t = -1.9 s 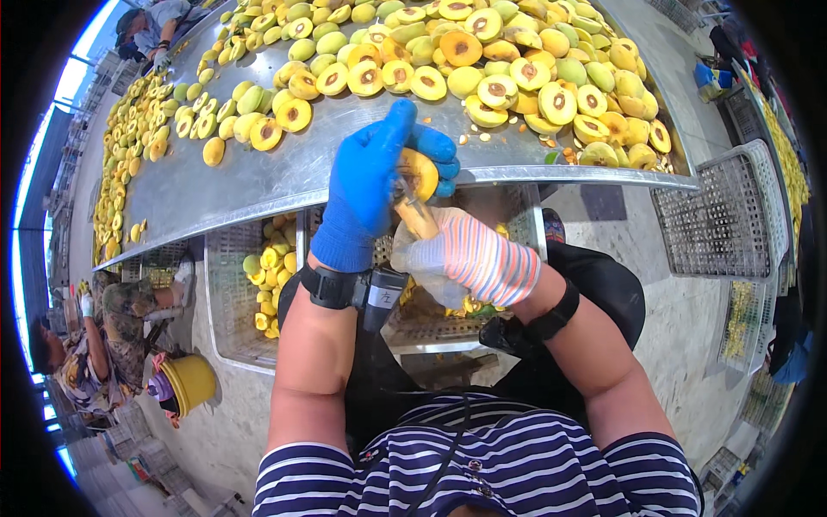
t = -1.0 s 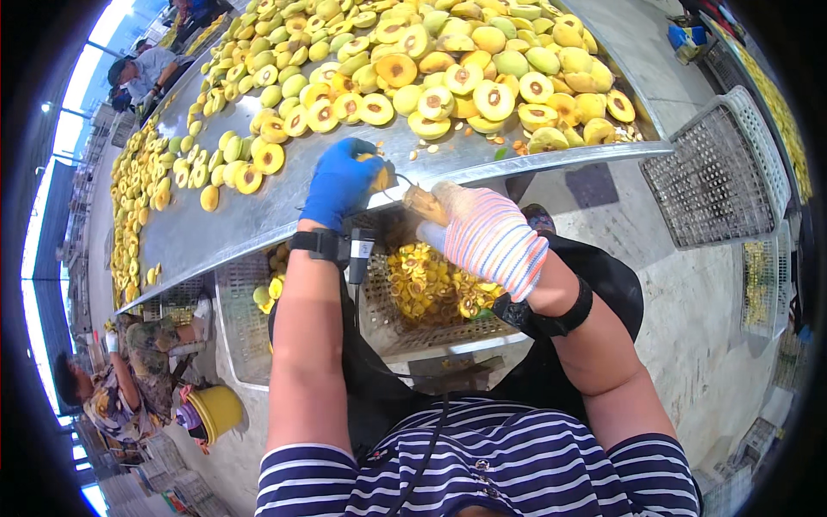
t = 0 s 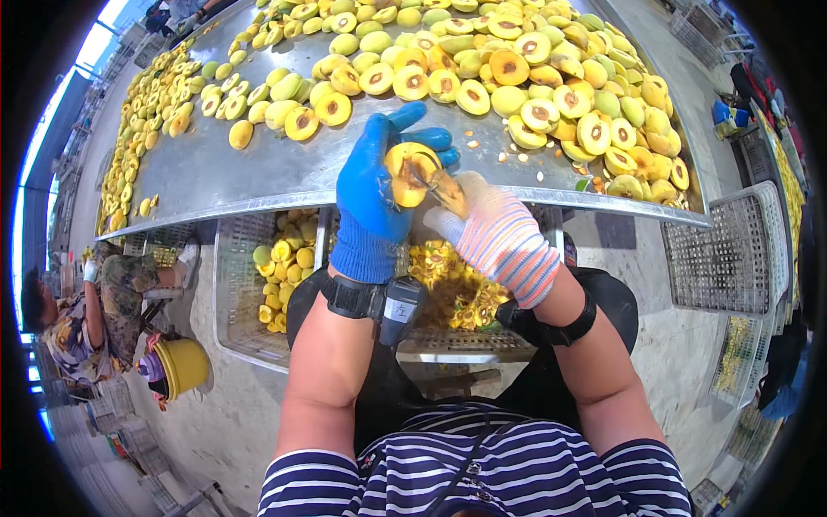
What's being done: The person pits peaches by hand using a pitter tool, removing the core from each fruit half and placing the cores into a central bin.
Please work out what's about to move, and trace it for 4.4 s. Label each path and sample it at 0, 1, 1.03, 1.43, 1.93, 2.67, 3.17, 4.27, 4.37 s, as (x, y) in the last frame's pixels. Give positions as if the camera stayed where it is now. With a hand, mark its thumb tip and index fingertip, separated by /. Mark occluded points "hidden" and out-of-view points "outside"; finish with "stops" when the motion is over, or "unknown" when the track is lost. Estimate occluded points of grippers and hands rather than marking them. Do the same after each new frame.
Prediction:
wooden-handled pitter tool: (443, 189) (458, 218) (459, 217) (458, 236) (481, 279) (577, 187) (465, 189) (389, 228) (391, 236)
orange-yellow peach half: (411, 172) (449, 184) (450, 184) (470, 193) (406, 208) hidden hidden hidden hidden
yellow peach half: (526, 134) (526, 134) (526, 134) (526, 134) (526, 134) (495, 134) (451, 167) (375, 195) (379, 199)
left hand: (374, 119)/(421, 115) (421, 122)/(469, 143) (418, 119)/(469, 145) (472, 123)/(492, 169) (363, 151)/(418, 150) (492, 127)/(470, 103) (411, 127)/(452, 123) (364, 158)/(388, 141) (364, 164)/(391, 145)
right hand: (431, 215)/(457, 198) (447, 255)/(449, 245) (444, 261)/(445, 254) (435, 276)/(438, 270) (501, 305)/(506, 285) (560, 207)/(565, 193) (439, 219)/(448, 203) (370, 277)/(388, 268) (372, 283)/(388, 275)

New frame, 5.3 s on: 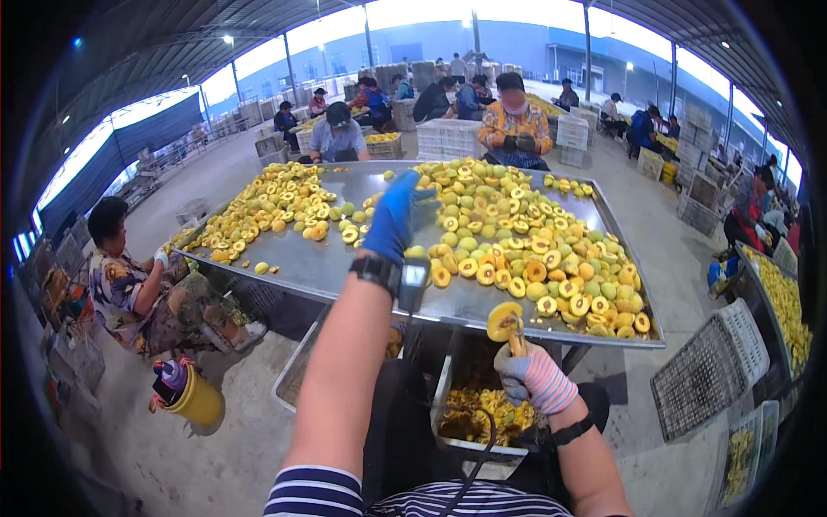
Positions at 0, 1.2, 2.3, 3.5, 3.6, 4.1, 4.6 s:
wooden-handled pitter tool: (516, 340) (511, 339) (508, 334) (513, 346) (505, 345) (496, 345) (508, 380)
left hand: (418, 175)/(424, 177) (454, 141)/(442, 138) (465, 130)/(454, 128) (523, 306)/(527, 316) (517, 305)/(521, 316) (507, 306)/(514, 320) (467, 283)/(496, 295)
right hand: (497, 364)/(505, 365) (501, 354)/(502, 360) (498, 352)/(495, 349) (492, 355)/(499, 353) (488, 356)/(492, 356) (481, 359)/(485, 365) (514, 392)/(516, 389)

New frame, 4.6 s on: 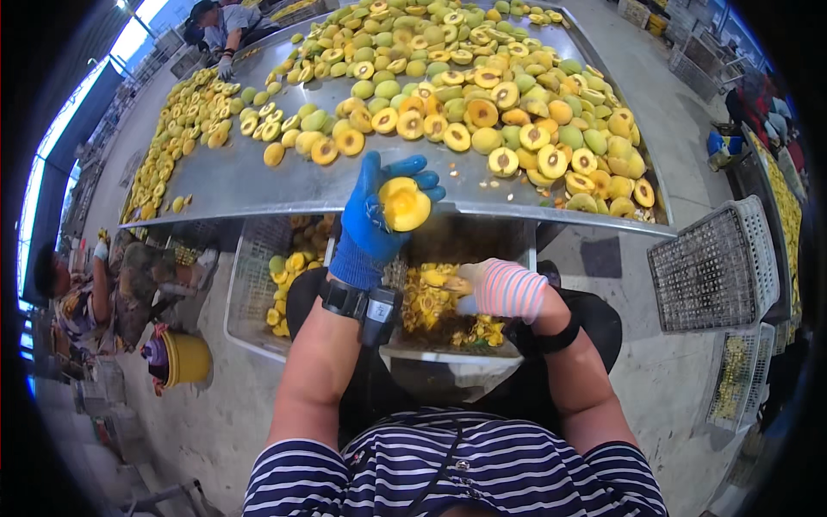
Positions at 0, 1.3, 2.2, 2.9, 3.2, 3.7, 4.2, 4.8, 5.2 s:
wooden-handled pitter tool: (454, 283) (507, 200) (446, 212) (431, 234) (425, 256) (479, 290) (566, 222) (510, 211) (449, 225)
yellow peach half: (503, 162) (471, 221) (408, 201) (421, 204) (427, 227) (372, 224) hidden hidden hidden
yellow peach half: (552, 162) (552, 162) (552, 162) (552, 162) (552, 162) (552, 162) (556, 159) (486, 214) (431, 199)
left hand: (359, 159)/(413, 164) (470, 237)/(483, 206) (383, 178)/(416, 168) (407, 176)/(432, 184) (410, 172)/(447, 209) (333, 194)/(371, 190) (554, 175)/(548, 142) (485, 213)/(479, 166) (405, 170)/(441, 168)
right hand: (463, 303)/(468, 293) (492, 218)/(482, 210) (430, 224)/(449, 204) (413, 258)/(418, 250) (411, 287)/(417, 290) (485, 308)/(489, 300) (543, 231)/(558, 226) (492, 217)/(489, 213) (437, 242)/(455, 235)

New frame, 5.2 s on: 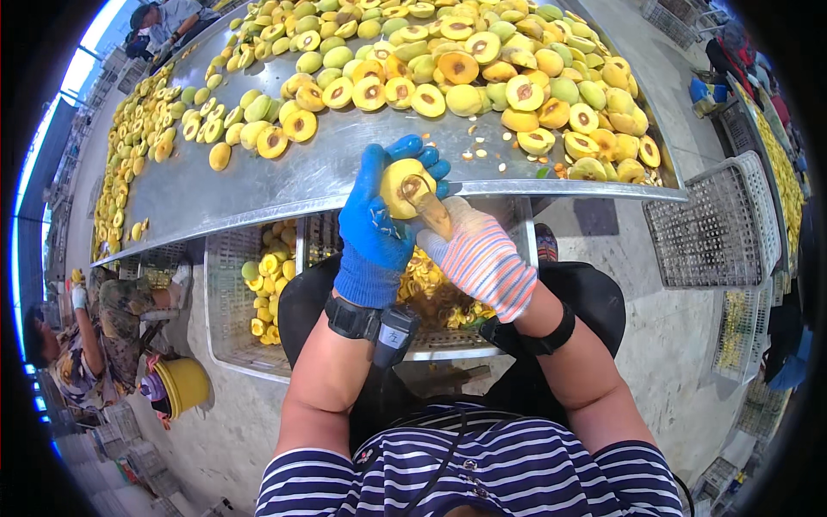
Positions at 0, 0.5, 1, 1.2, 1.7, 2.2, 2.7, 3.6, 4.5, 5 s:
wooden-handled pitter tool: (433, 212) (416, 227) (417, 250) (425, 252) (474, 286) (514, 235) (578, 240) (511, 212) (404, 232) (411, 245)
yellow peach half: (407, 187) (393, 197) (420, 211) (422, 217) (416, 230) hidden hidden hidden hidden hidden
greenish-yellow peach half: (536, 141) (536, 141) (536, 141) (536, 141) (536, 141) (536, 141) (551, 139) (532, 167) (381, 198) (412, 211)
left hand: (369, 152)/(415, 142) (354, 162)/(399, 155) (404, 153)/(438, 182) (406, 160)/(453, 194) (374, 182)/(424, 186) (455, 123)/(448, 115) (524, 147)/(512, 158) (499, 134)/(511, 124) (368, 150)/(412, 169) (398, 147)/(435, 182)
right hand: (421, 235)/(442, 221) (403, 253)/(412, 232) (401, 292)/(411, 297) (416, 301)/(421, 307) (470, 340)/(463, 328) (516, 258)/(528, 244) (569, 255)/(574, 239) (502, 230)/(514, 215) (394, 257)/(405, 242) (394, 284)/(398, 283)

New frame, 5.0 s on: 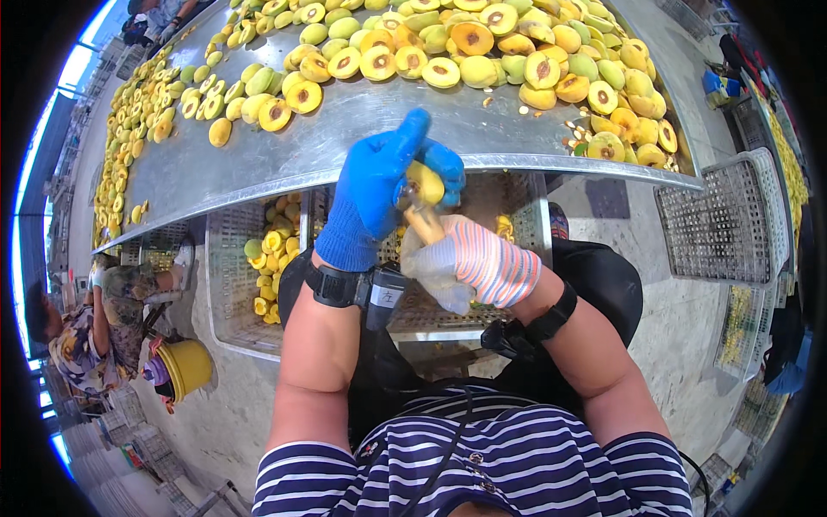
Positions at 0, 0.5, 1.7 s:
wooden-handled pitter tool: (421, 221) (458, 257) (447, 195)
greenish-yellow peach half: (424, 184) (368, 197) hidden
yellow peach half: (441, 72) (441, 72) (424, 171)
left hand: (407, 115)/(447, 154) (314, 149)/(366, 149) (400, 131)/(434, 118)
right hand: (402, 263)/(407, 262) (470, 290)/(472, 278) (425, 223)/(442, 209)

